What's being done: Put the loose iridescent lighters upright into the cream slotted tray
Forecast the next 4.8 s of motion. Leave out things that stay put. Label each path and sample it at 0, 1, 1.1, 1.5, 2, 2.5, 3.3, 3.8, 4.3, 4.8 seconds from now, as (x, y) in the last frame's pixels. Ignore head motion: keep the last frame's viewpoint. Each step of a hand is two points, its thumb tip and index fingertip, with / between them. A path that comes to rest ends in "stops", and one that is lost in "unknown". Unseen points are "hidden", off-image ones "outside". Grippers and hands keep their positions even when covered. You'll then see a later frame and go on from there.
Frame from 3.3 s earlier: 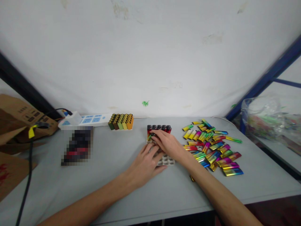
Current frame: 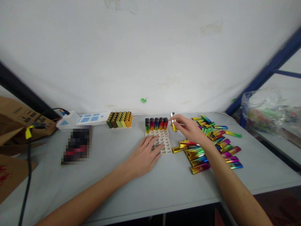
cream slotted tray: (158, 141) (159, 146) stops
gold iridescent lighter: (173, 122) (158, 132) (158, 132) (157, 131) (156, 134) stops
green-gold iridescent lighter: (182, 121) (182, 121) (182, 121) (182, 121) (182, 121) (182, 121) (182, 121) (182, 121) (180, 123) (182, 115)
left hand: (160, 154)/(164, 147) (159, 160)/(165, 152) (160, 161)/(165, 152) (161, 162)/(166, 154) stops
right hand: (175, 122)/(170, 121) (160, 132)/(158, 125) (159, 132)/(158, 125) (157, 135)/(154, 124) (154, 133)/(158, 131) (150, 133)/(155, 129) (149, 132)/(154, 130) (158, 125)/(162, 123) (180, 125)/(178, 123) (181, 115)/(183, 109)

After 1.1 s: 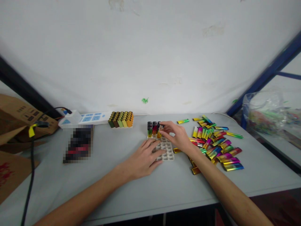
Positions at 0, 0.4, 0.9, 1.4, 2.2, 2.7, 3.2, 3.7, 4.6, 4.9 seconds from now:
green-gold iridescent lighter: (183, 121) (183, 121) (183, 121) (183, 121) (183, 121) (183, 121) (181, 123) (184, 115) (164, 130) (163, 130)
right hand: (160, 132)/(159, 125) (158, 135)/(156, 124) (155, 133)/(159, 131) (151, 133)/(156, 129) (150, 132)/(155, 130) (159, 125)/(163, 123) (181, 125)/(179, 123) (182, 116)/(184, 110) (163, 132)/(163, 124) (165, 130)/(162, 125)

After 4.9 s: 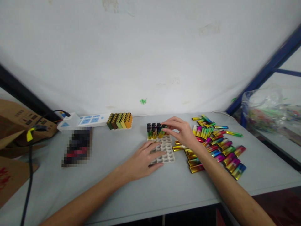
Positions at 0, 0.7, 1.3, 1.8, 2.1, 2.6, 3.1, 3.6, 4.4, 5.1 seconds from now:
green-gold iridescent lighter: (194, 130) (194, 130) (194, 130) (194, 130) (190, 127) (185, 123) (174, 124) (170, 126) (164, 131) (164, 132)
right hand: (164, 130)/(160, 126) (161, 133)/(160, 129) (161, 131)/(159, 129) (163, 130)/(161, 126) (188, 119)/(189, 118) (182, 125)/(181, 124) (171, 122)/(173, 122) (171, 124)/(167, 117) (166, 132)/(162, 128) (166, 131)/(162, 128)

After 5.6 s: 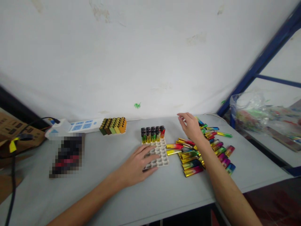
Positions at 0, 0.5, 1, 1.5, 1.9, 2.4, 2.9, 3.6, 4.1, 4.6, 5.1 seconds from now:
blue-gold iridescent lighter: hidden (189, 123) (179, 129) (175, 124) (173, 124) (171, 123) (170, 125) (169, 132) (164, 135) stops
right hand: (179, 119)/(175, 116) (185, 124)/(187, 122) (175, 132)/(173, 129) (174, 126)/(171, 118) (170, 123)/(166, 118) (168, 126)/(169, 124) (167, 128)/(166, 126) (169, 131)/(166, 131) (165, 136)/(165, 130) (163, 138)/(164, 132) (167, 131)/(169, 131)

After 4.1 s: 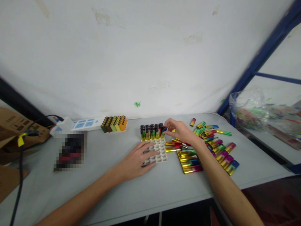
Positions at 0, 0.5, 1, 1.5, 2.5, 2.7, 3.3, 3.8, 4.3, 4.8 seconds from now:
red-gold iridescent lighter: (193, 122) (193, 122) (193, 122) (192, 121) (166, 121) (165, 120) (147, 136) (143, 137) stops
right hand: (164, 133)/(164, 128) (162, 135)/(163, 130) (166, 128)/(168, 129) (188, 122)/(187, 122) (165, 125)/(165, 113) (163, 123)/(163, 115) (147, 135)/(147, 131) (143, 138)/(140, 133) (180, 118)/(180, 117) (171, 130)/(174, 126)

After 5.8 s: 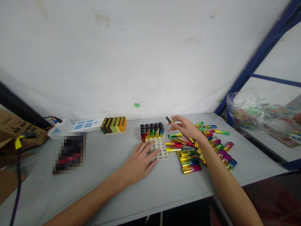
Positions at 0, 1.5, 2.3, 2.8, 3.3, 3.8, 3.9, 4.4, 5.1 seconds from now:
gold iridescent lighter: (171, 122) (148, 135) stops
green-gold iridescent lighter: (175, 135) (175, 135) (175, 135) (172, 135) (168, 125) (165, 123) (164, 122) (151, 131) (150, 136)
right hand: (171, 124)/(169, 121) (148, 136)/(146, 133) (170, 122)/(169, 122) (171, 137)/(171, 135) (167, 128)/(167, 125) (167, 126)/(167, 120) (168, 125)/(166, 116) (160, 131)/(156, 123) (154, 136)/(148, 132)

